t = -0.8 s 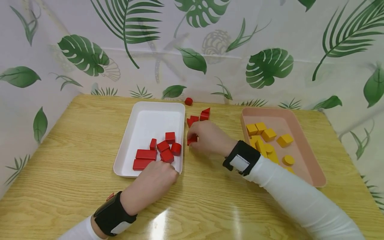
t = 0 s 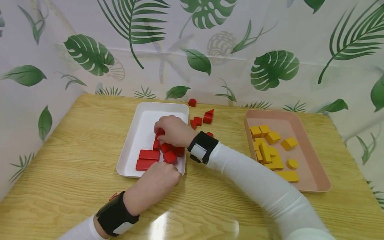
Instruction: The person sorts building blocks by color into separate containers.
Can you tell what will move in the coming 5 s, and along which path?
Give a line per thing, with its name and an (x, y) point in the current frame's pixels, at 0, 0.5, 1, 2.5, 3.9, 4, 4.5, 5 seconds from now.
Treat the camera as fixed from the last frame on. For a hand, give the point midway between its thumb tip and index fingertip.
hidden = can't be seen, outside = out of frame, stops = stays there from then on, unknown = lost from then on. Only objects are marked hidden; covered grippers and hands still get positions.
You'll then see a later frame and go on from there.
short red cylinder block: (210, 135) (210, 135) (210, 135) (172, 129) (175, 129) stops
red cylinder block: (207, 120) (207, 120) (207, 120) (207, 120) (207, 122) (207, 121) (186, 117) (165, 125)
right hand: (166, 136) (175, 132) (205, 130) (176, 130) (212, 123) (212, 124) (191, 121) (172, 128)

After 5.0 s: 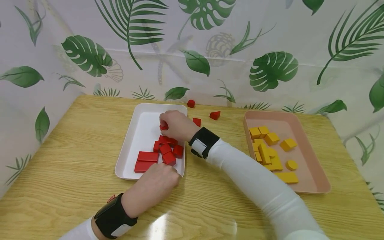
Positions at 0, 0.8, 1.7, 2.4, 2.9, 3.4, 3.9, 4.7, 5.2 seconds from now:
red cube block: (197, 122) hidden (196, 122) (185, 116) (152, 133) (153, 138) stops
red triangular block: (215, 115) (215, 115) (215, 115) (215, 115) (215, 115) (215, 115) (211, 115) (208, 114) (176, 123)
right hand: (171, 129) (178, 124) (200, 125) (189, 119) (160, 136) (173, 126) (210, 112) (211, 117) (182, 126)

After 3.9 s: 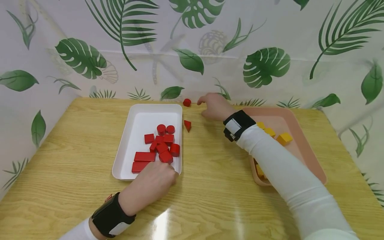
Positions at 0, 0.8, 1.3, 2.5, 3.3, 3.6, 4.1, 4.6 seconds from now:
red triangular block: (208, 112) (203, 112) (172, 122) (177, 125) stops
red triangular block: (187, 125) (187, 125) (187, 125) (187, 125) (184, 115) (173, 127) (167, 133) (167, 133)
right hand: (205, 110) (207, 115) (178, 125) (189, 118) (189, 120) (178, 130) (170, 133) (186, 106)

